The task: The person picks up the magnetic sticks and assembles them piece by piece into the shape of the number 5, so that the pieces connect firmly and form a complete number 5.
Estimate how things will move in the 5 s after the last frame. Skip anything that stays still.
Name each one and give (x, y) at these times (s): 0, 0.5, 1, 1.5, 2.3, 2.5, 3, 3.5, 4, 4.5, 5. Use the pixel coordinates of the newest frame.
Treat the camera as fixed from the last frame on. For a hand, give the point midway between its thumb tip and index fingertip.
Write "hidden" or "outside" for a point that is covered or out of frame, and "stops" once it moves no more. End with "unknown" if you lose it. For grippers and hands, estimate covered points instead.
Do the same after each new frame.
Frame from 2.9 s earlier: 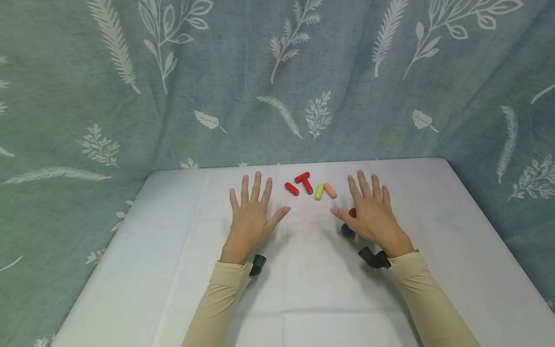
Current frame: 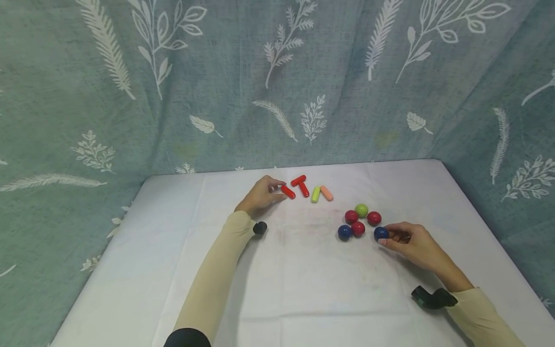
red magnetic stick: (288, 192) (290, 194) (285, 194) (283, 197) (288, 202) (289, 203) (293, 208) (294, 210) stops
blue magnetic ball: (381, 234) (382, 234) (381, 230) (360, 215) (327, 202) (323, 202) (320, 207) (318, 209) (314, 212) stops
left hand: (276, 190) (274, 195) (270, 196) (269, 199) (273, 206) (273, 206) (277, 210) (279, 213) stops
right hand: (371, 235) (371, 234) (370, 229) (348, 215) (317, 204) (313, 203) (309, 208) (306, 211) (303, 213) stops

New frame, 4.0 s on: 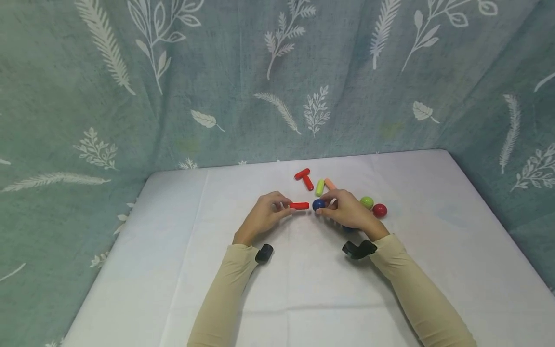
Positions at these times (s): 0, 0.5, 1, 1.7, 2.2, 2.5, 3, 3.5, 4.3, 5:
left hand: (283, 209) (283, 210) (285, 211) (285, 211) (286, 213) (286, 214) (286, 214) (285, 214) (307, 205) (336, 220)
right hand: (307, 207) (306, 209) (306, 210) (306, 208) (306, 210) (305, 209) (305, 209) (305, 209) (328, 194) (342, 221)

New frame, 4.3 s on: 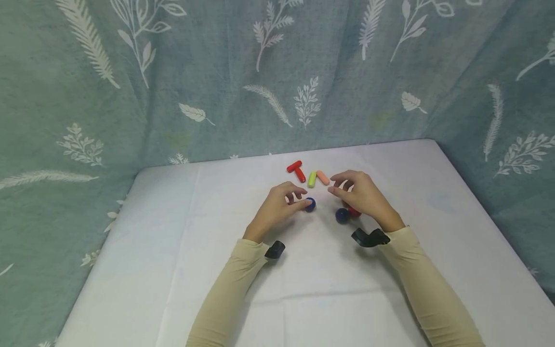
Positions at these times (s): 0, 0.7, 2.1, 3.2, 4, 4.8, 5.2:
blue magnetic ball: (343, 216) (342, 215) (302, 201) (274, 202) (278, 206) stops
left hand: (299, 198) (327, 212) (291, 202) (263, 203) (266, 207) stops
right hand: (319, 186) (334, 212) (311, 200) (297, 206) stops

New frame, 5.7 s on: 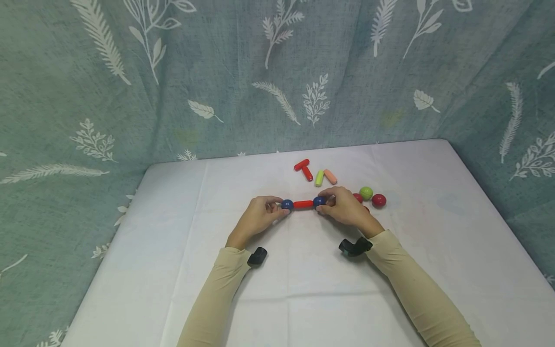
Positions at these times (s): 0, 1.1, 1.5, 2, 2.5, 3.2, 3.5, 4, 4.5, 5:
red magnetic stick: (302, 165) (302, 165) (302, 165) (302, 165) (302, 165) (302, 165) (302, 165) (295, 166) (283, 175) (274, 198)
left hand: (276, 207) (266, 182) (274, 158) (279, 148) (283, 156) (287, 167) (287, 169) (282, 169) (269, 180) (260, 202)

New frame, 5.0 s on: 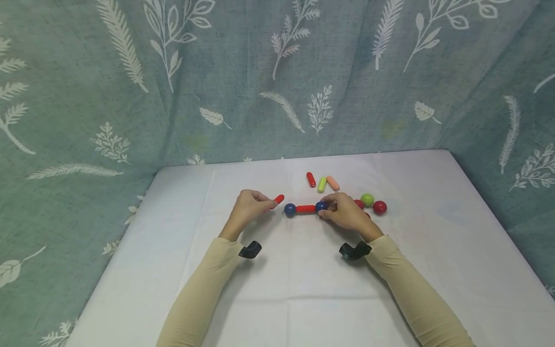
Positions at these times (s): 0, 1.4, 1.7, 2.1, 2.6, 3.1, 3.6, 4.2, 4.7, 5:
red magnetic stick: (277, 200) (289, 224) stops
left hand: (264, 204) (280, 226) stops
right hand: (309, 208) (310, 208) (309, 208) (310, 208) (310, 207) (313, 201) (336, 191) (354, 209) (355, 216) (353, 221)

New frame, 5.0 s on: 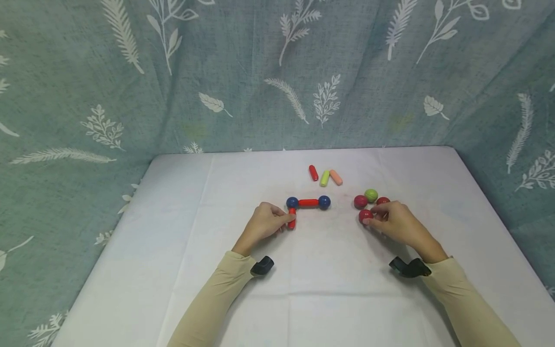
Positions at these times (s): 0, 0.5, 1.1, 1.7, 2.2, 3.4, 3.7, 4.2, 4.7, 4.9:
red magnetic ball: (365, 217) (359, 219) (333, 216) (307, 225) (300, 230) (293, 235) stops
right hand: (357, 217) (350, 219) (324, 219) (297, 229) (289, 235) (284, 239) (283, 238) (284, 237) (290, 227) (297, 210)

